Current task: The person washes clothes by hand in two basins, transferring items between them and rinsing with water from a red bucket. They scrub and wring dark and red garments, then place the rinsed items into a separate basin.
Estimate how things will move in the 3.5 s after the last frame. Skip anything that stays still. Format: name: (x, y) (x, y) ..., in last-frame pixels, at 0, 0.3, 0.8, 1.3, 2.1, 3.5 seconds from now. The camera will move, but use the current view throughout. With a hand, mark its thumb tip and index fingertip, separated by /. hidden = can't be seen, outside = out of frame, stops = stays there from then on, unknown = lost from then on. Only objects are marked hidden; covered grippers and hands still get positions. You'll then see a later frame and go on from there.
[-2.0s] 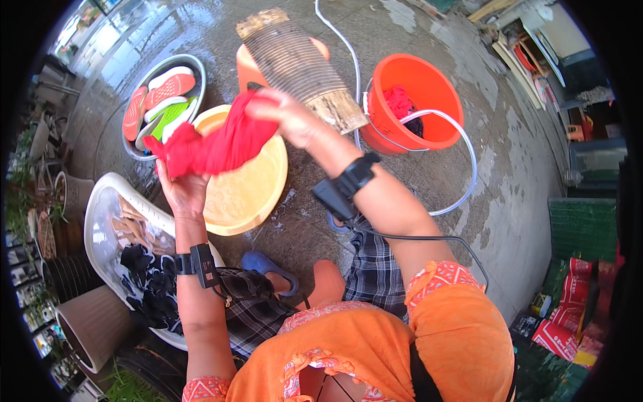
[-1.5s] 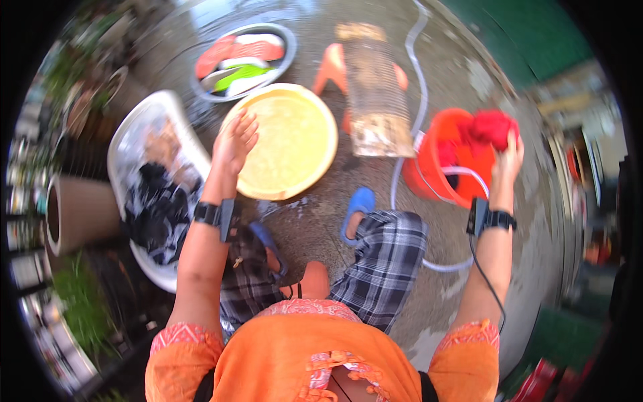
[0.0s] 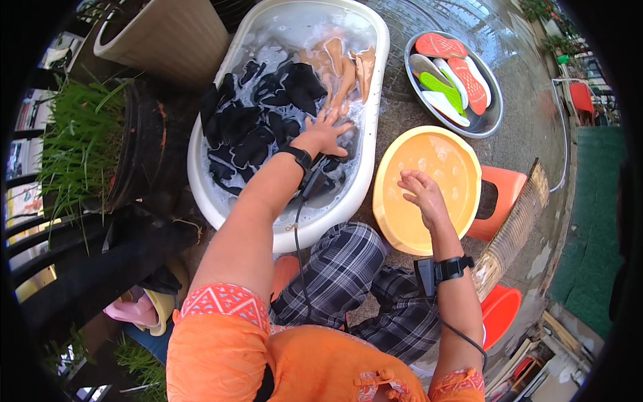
tan garment: (340, 70) (333, 84) (332, 127) (342, 98) (306, 143) (293, 114)
left hand: (341, 153)/(347, 124) (319, 166)/(315, 149) (251, 132)/(250, 136) (317, 161)/(320, 134) (256, 83)/(267, 83) (317, 161)/(310, 136)
right hand: (408, 176)/(403, 175) (406, 178)/(399, 177) (392, 172)/(385, 169) (419, 183)/(410, 177) (410, 178)/(404, 172) (396, 186)/(393, 182)

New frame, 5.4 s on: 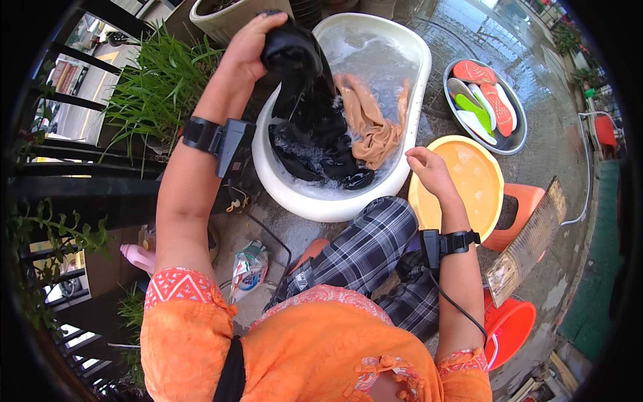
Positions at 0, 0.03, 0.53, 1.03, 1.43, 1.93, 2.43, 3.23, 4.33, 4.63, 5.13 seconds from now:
black garment: (306, 95) (306, 91) (357, 79) (347, 118) (347, 118) (347, 118) (348, 107) (338, 52) (319, 112) (314, 119) (326, 111)
left hand: (286, 22)/(289, 23) (284, 11)/(289, 13) outside (328, 51)/(322, 48) (310, 34)/(316, 30) (270, 104)/(279, 98) (305, 130)/(313, 126) (320, 107)/(324, 107) (282, 98)/(299, 89) (281, 100)/(294, 105) (311, 112)/(331, 107)
right hand: (409, 159)/(408, 154) (408, 158)/(408, 152) (367, 133)/(387, 106) (409, 137)/(410, 127) (427, 142)/(422, 136) (394, 164)/(395, 159) (357, 152)/(357, 128) (363, 20)/(356, 18) (354, 127)/(362, 106) (333, 140)/(324, 128) (311, 132)/(341, 95)

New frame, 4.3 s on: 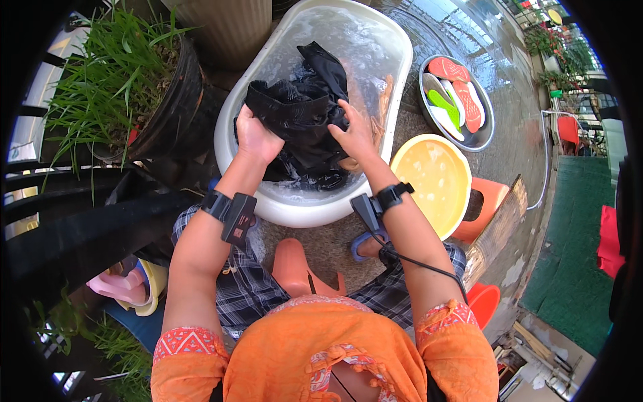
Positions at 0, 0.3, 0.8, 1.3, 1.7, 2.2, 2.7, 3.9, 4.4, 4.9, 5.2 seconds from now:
black garment: (301, 113) (298, 123) (313, 113) (329, 114) (323, 110) (327, 122) (320, 120) (353, 33) (325, 108) (330, 115) (327, 119)
left hand: (257, 94)/(280, 84) (259, 98)/(277, 106) (290, 111)/(313, 106) (309, 135)/(324, 147) (300, 122)/(312, 120) (325, 144)/(326, 140) (306, 164)/(298, 155) (287, 111)/(292, 107) (302, 115)/(327, 127) (310, 132)/(319, 143) (311, 136)/(314, 140)
right hand: (333, 126)/(342, 103) (312, 142)/(300, 127) (292, 137)/(326, 93) (319, 127)/(331, 123) (331, 114)/(345, 107) (351, 131)/(363, 123) (316, 174)/(321, 148) unknown

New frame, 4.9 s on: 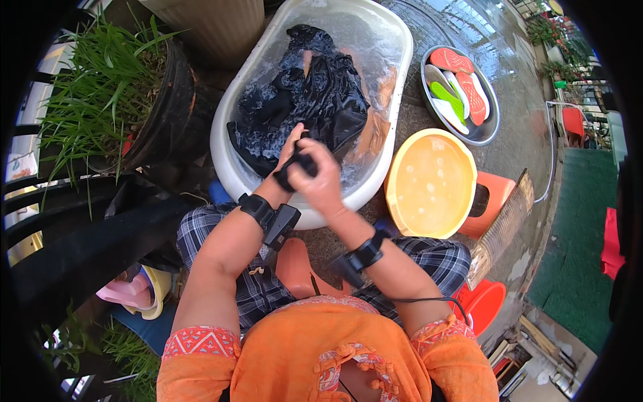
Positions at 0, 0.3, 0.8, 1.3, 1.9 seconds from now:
black garment: (328, 116) (326, 118) (338, 126) (329, 131) (327, 130)
left hand: (308, 132)/(318, 143) (310, 136)/(313, 139) (339, 175)/(338, 161) (317, 151)/(320, 141) (339, 160)/(336, 156)
right hand: (311, 151)/(319, 139) (337, 140)/(346, 136) (352, 144)/(356, 126) (323, 140)/(331, 140) (340, 142)/(340, 139)

